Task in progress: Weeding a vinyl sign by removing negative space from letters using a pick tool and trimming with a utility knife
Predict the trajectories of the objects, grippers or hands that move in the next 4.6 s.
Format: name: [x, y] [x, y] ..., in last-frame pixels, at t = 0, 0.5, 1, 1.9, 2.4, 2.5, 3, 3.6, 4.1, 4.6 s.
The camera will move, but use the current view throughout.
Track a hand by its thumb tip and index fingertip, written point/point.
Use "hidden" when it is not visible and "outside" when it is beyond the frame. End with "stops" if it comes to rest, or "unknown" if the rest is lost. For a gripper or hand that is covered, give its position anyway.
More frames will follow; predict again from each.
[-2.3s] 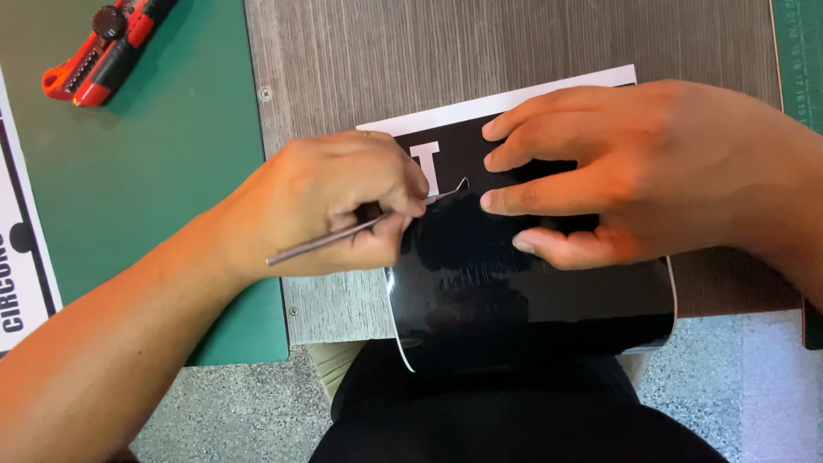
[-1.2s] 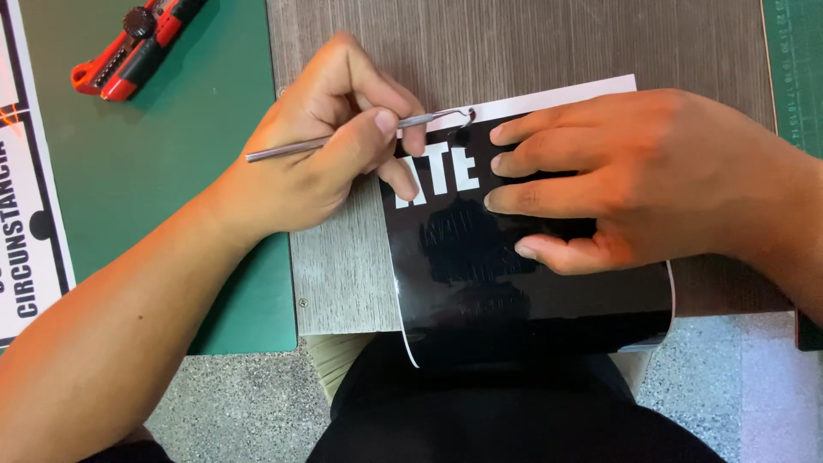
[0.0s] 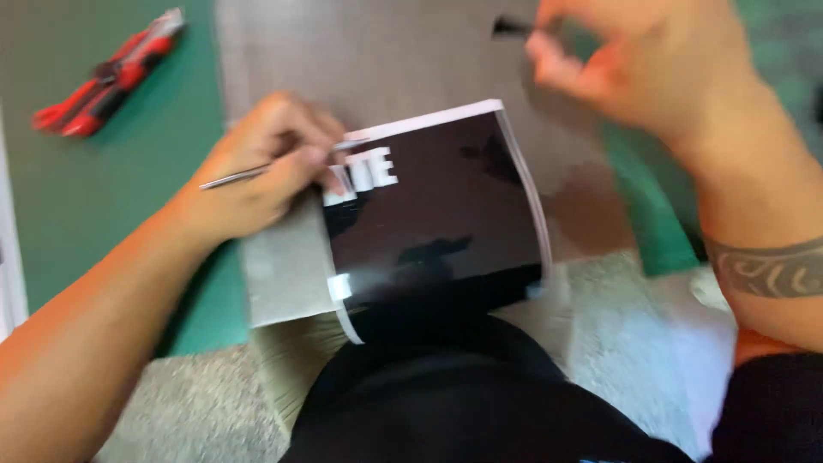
metal weeding pick: [285, 163] [292, 175] [311, 175] [342, 189] [350, 191] [345, 186] [297, 181] [308, 160] [319, 205] [329, 200]
black vinyl sign sheet: [431, 219] [428, 226] [428, 228] [421, 203] stops
left hand: [319, 151]/[318, 149] [313, 162]/[317, 157] [338, 166]/[353, 171] [359, 176]/[369, 171] [365, 180]/[371, 180] [366, 177]/[368, 171] [333, 173]/[339, 178] [333, 147]/[337, 143] [332, 193]/[350, 191] [344, 188]/[357, 186]
right hand: [545, 38]/[558, 29] outside [631, 152]/[610, 123] [439, 209]/[424, 184] [439, 202]/[426, 184] stops

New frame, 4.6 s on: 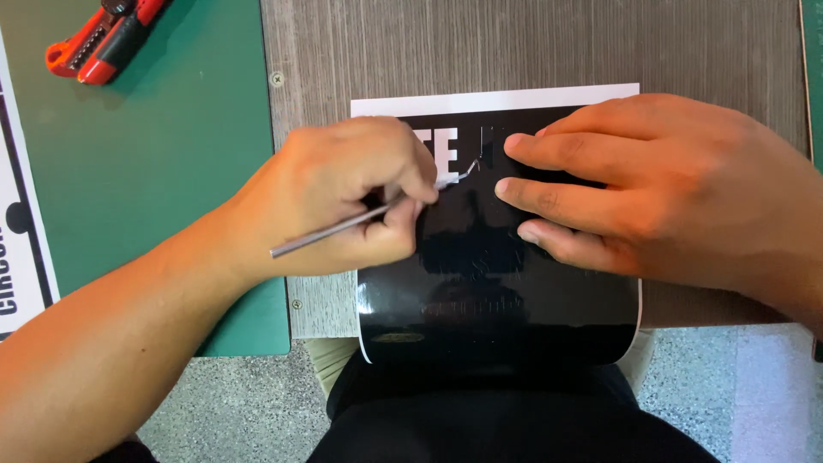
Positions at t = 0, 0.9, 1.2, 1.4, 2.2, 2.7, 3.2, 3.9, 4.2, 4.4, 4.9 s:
metal weeding pick: [378, 212] [355, 183] [354, 172] [359, 186] [355, 212] [364, 212] [372, 189] [393, 221] [373, 202] [373, 201] [384, 206]
black vinyl sign sheet: [498, 229] [499, 233] [499, 231] [497, 235] [496, 233] [500, 231] [499, 245] [498, 243] [486, 242] stops
black vinyl letter N scrap: [480, 153] [476, 161] [479, 161] [479, 161] [482, 158] [482, 158] [489, 166] [493, 157] [499, 163] stops
left hand: [399, 195]/[418, 199] [389, 167]/[400, 176] [395, 159]/[402, 166] [402, 176]/[403, 181] [389, 202]/[410, 203] [393, 194]/[411, 199] [411, 170]/[412, 173] [419, 199]/[432, 200] [398, 189]/[409, 186] stops
right hand: [524, 221]/[516, 195] [521, 221]/[517, 197] [523, 209]/[511, 166] [524, 169]/[509, 125] [508, 162]/[519, 154] [506, 185]/[530, 177] [513, 190]/[525, 143] [489, 159]/[508, 160] [499, 172]/[514, 171] stops

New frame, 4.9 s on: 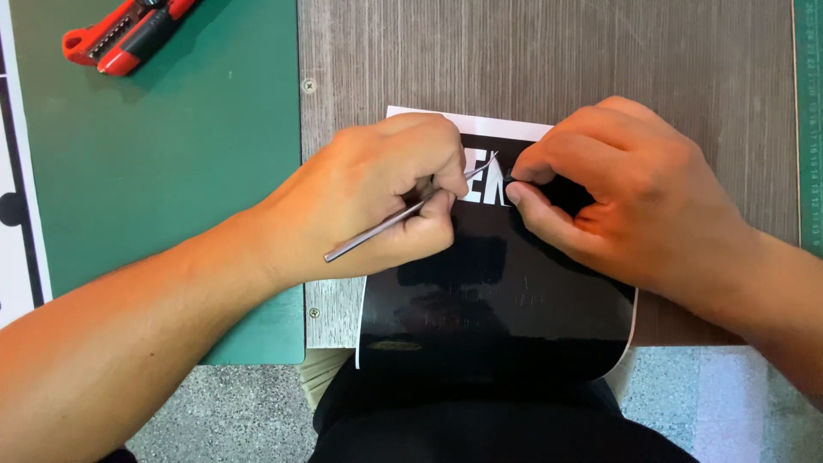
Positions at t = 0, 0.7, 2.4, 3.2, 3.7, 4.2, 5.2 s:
metal weeding pick: [411, 210] [389, 220] [410, 171] [427, 189] [419, 179] [367, 82] [404, 164]
black vinyl sign sheet: [502, 251] [501, 252] [498, 265] [495, 215] [496, 214] [495, 218] [525, 237]
black vinyl letter C scrap: hidden hidden hidden [519, 116] [519, 116] [511, 87] [553, 182]
left hand: [427, 194]/[437, 197] [426, 205]/[441, 210] [446, 161]/[461, 162] [452, 174]/[463, 175] [444, 168]/[464, 162] [403, 72]/[391, 71] [449, 167]/[433, 171]
right hand: [518, 181]/[527, 181] [520, 183]/[528, 182] outside [565, 211]/[548, 153] [561, 208]/[552, 152] [560, 205]/[549, 150] [568, 172]/[563, 170]

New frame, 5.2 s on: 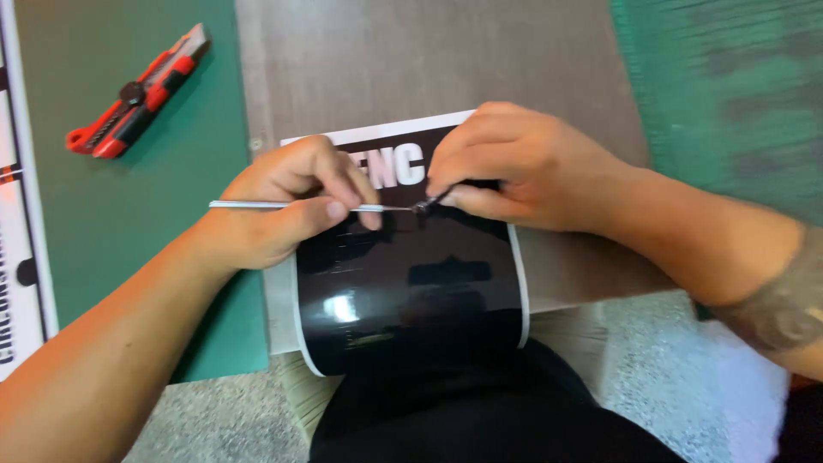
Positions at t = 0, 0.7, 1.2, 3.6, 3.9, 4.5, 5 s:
metal weeding pick: [315, 206] [312, 199] [328, 201] [320, 212] [351, 233] [355, 215] [360, 210]
black vinyl sign sheet: [409, 242] [393, 249] [401, 250] [390, 269] [400, 257] [391, 230] [392, 215]
left hand: [342, 203]/[340, 207] [336, 191]/[343, 183] [363, 192]/[363, 190] [349, 193]/[349, 194] [381, 210]/[397, 205] [374, 202]/[389, 203] [377, 192]/[391, 196]
right hand: [444, 195]/[437, 194] outside [593, 205]/[567, 165] unknown

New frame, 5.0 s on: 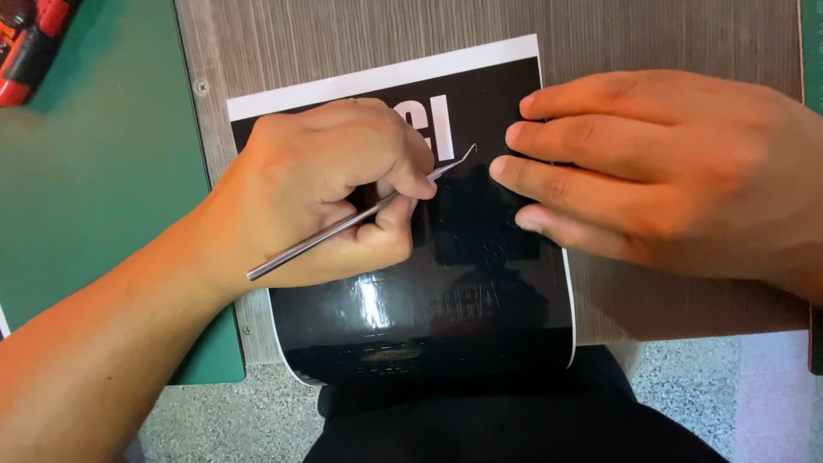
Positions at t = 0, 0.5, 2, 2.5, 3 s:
metal weeding pick: [364, 215] [347, 187] [364, 189] [367, 191] [371, 189]
black vinyl sign sheet: [411, 219] [411, 228] [410, 231] [411, 235] [416, 243]
black vinyl letter O scrap: [476, 123] [476, 129] [480, 127] [480, 127] [483, 140]
left hand: [391, 182]/[411, 198] [395, 169]/[401, 169] [394, 177]/[405, 175] [396, 183]/[411, 182] [400, 188]/[414, 187]
right hand: [518, 217]/[507, 170] [515, 171]/[509, 162] [525, 165]/[502, 160] [520, 167]/[506, 156] [509, 162]/[511, 138]

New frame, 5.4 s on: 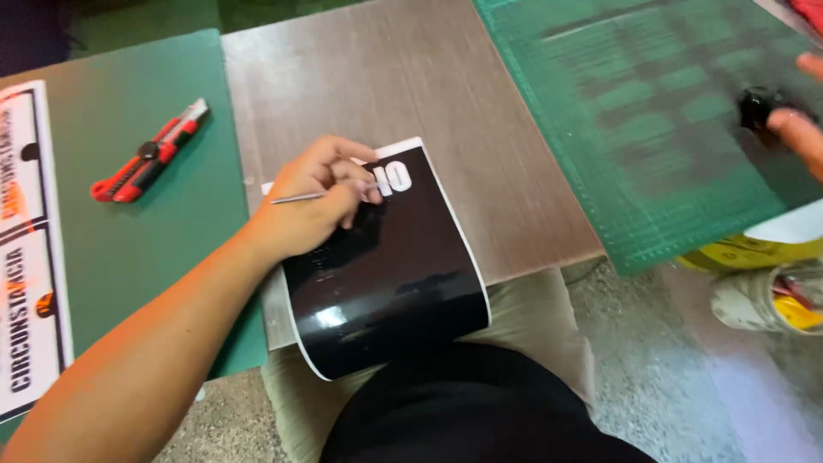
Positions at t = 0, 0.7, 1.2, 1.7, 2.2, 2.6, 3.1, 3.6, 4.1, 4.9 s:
metal weeding pick: [325, 193] [355, 192] [358, 204] [354, 184] [368, 183] [362, 184] [366, 178] [369, 179] [369, 184] [356, 180]
black vinyl sign sheet: [377, 255] [373, 235] [377, 219] [376, 228] [375, 234] stops
left hand: [359, 183]/[375, 161] [375, 191]/[380, 192] [375, 196]/[386, 193] [377, 180]/[382, 179] [388, 170]/[394, 168] [377, 176]/[382, 172] [381, 170]/[386, 164] [386, 172]/[389, 171] [384, 177]/[395, 175] [375, 172]/[384, 173]
right hand: [778, 102]/[794, 56] [460, 228]/[427, 194] [448, 211]/[435, 182] [444, 202]/[441, 185] [427, 166]/[436, 163] [431, 165]/[438, 162] [433, 168]/[443, 161] [437, 167]/[408, 141] [431, 159]/[419, 154] [437, 158]/[427, 151]

